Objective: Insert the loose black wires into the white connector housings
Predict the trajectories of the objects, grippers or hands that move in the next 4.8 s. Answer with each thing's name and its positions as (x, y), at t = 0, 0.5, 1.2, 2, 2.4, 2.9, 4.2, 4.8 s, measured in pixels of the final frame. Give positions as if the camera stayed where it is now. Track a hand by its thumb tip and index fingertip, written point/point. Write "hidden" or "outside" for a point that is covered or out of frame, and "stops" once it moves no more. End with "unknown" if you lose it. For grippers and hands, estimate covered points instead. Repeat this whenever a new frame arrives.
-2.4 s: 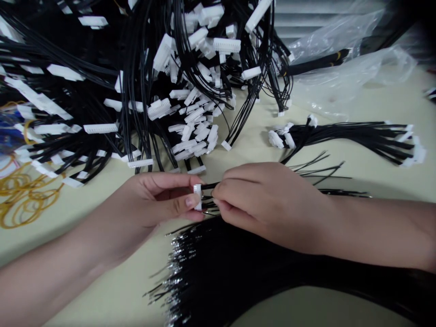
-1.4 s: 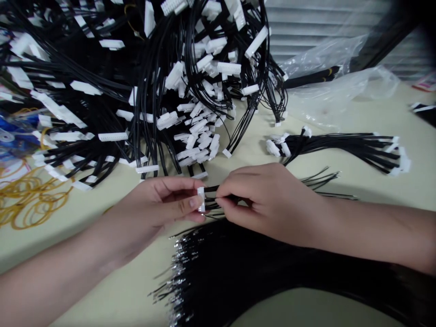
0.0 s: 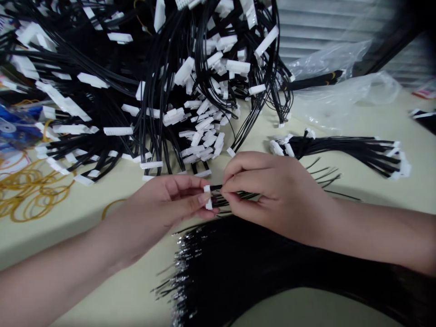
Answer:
black wire harness with white connectors: (219, 196) (220, 199) (220, 199) (212, 199) (238, 165) (233, 159) (235, 195) (234, 197)
single black wire: hidden hidden hidden hidden hidden (229, 212) (242, 199) hidden
left hand: (218, 199)/(216, 189) (218, 198)/(215, 195) (216, 201)/(217, 193) (219, 202)/(218, 194) (193, 176)/(193, 166) (186, 172)/(182, 159) (206, 200)/(208, 182) (209, 205)/(210, 188)
right hand: (232, 192)/(231, 204) (227, 195)/(228, 202) (232, 187)/(230, 193) (220, 191)/(221, 199) (247, 209)/(244, 217) (247, 201)/(249, 206) (260, 197)/(257, 202) (257, 197)/(253, 204)

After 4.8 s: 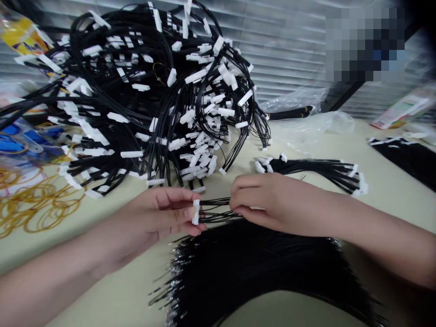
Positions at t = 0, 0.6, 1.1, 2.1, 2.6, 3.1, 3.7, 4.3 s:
black wire harness with white connectors: (222, 209) (220, 196) (215, 198) (240, 193) (252, 196) (246, 198) (211, 206) (209, 207)
single black wire: hidden hidden hidden hidden hidden (335, 126) (212, 200) (208, 200)
left hand: (203, 215)/(204, 201) (189, 206)/(192, 195) (190, 204)/(193, 196) (188, 203)/(191, 194) (194, 207)/(196, 198) (199, 210)/(202, 199) (199, 209)/(200, 197) (206, 211)/(201, 200)
right hand: (240, 209)/(238, 215) (238, 204)/(238, 208) (228, 204)/(222, 199) unknown

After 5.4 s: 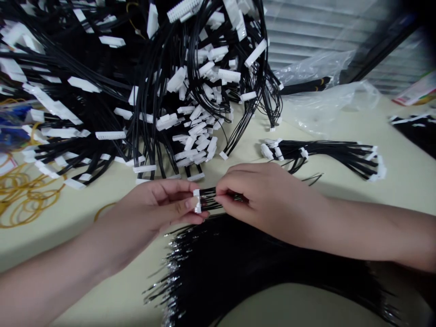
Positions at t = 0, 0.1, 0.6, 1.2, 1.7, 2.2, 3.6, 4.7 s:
black wire harness with white connectors: (211, 199) (210, 199) (210, 200) (218, 194) (222, 185) (214, 198) (241, 184) (214, 190)
single black wire: hidden hidden hidden hidden (215, 209) (217, 200) hidden hidden
left hand: (204, 205)/(199, 191) (204, 205)/(200, 191) (204, 203)/(202, 192) (203, 200)/(201, 190) (199, 195)/(197, 187) (204, 201)/(201, 192) (196, 195)/(201, 188) (196, 197)/(198, 186)
right hand: (221, 194)/(227, 202) (218, 194)/(224, 202) (218, 192)/(223, 199) (219, 203)/(223, 201) (228, 209)/(232, 218) (229, 199)/(235, 208) (215, 226)/(217, 229) (231, 202)/(228, 205)

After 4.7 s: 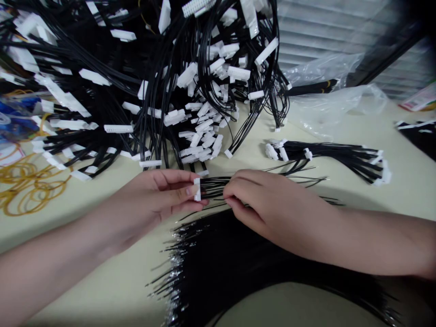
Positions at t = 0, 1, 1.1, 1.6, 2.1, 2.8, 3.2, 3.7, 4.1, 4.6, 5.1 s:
black wire harness with white connectors: (219, 187) (210, 188) (211, 179) (244, 173) (213, 186) (214, 185) (212, 184) (230, 184) (327, 127) (248, 183) (243, 163)
left hand: (202, 193)/(203, 183) (204, 192)/(204, 183) (199, 184)/(199, 175) (192, 176)/(195, 171) (202, 190)/(205, 182) (203, 191)/(202, 179) (203, 192)/(201, 178) (205, 189)/(204, 179) (221, 289)/(235, 221) (219, 223)/(219, 176) (202, 185)/(206, 184)
right hand: (236, 199)/(232, 203) (220, 195)/(219, 197) (220, 202)/(216, 202) (208, 214)/(208, 217) (233, 193)/(232, 198) (233, 189)/(230, 193) (227, 189)/(230, 193) (221, 200)/(219, 167) (352, 136)/(308, 115) (261, 188)/(278, 205) (245, 171)/(259, 177)

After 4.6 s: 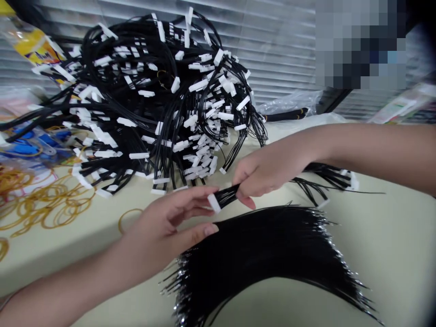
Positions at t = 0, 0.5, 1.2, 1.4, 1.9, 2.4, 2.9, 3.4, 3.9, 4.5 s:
black wire harness with white connectors: (235, 193) (231, 179) (237, 191) (236, 191) (236, 191) (237, 190) (225, 190) (210, 199) stops
single black wire: hidden hidden hidden hidden (199, 249) (203, 240) (222, 221) (215, 203) stops
left hand: (215, 221)/(215, 189) (203, 195)/(205, 195) (203, 201)/(204, 197) (201, 200)/(205, 195) (200, 200)/(205, 197) (202, 201)/(204, 197) (202, 199)/(201, 189) (204, 205)/(201, 197) stops
right hand: (244, 195)/(256, 207) (233, 184)/(246, 188) (206, 253)/(210, 257) (205, 245)/(208, 251) (203, 252)/(204, 256) (202, 239)/(208, 244) (224, 224)/(229, 231) (218, 201)/(221, 209) (220, 201)/(224, 208) (221, 202)/(226, 211)

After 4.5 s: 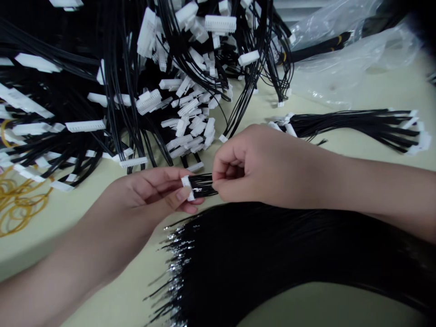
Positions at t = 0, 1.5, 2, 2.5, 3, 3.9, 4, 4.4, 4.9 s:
single black wire: (211, 187) (208, 190) (206, 189) (203, 189) (204, 189) (201, 194) stops
right hand: (222, 188)/(231, 201) (220, 187)/(230, 203) (218, 188)/(219, 198) (210, 188)/(218, 197) (214, 186)/(214, 196) (209, 192)/(213, 198) (209, 190)/(211, 196) (211, 188)/(213, 199) (204, 193)/(210, 202)

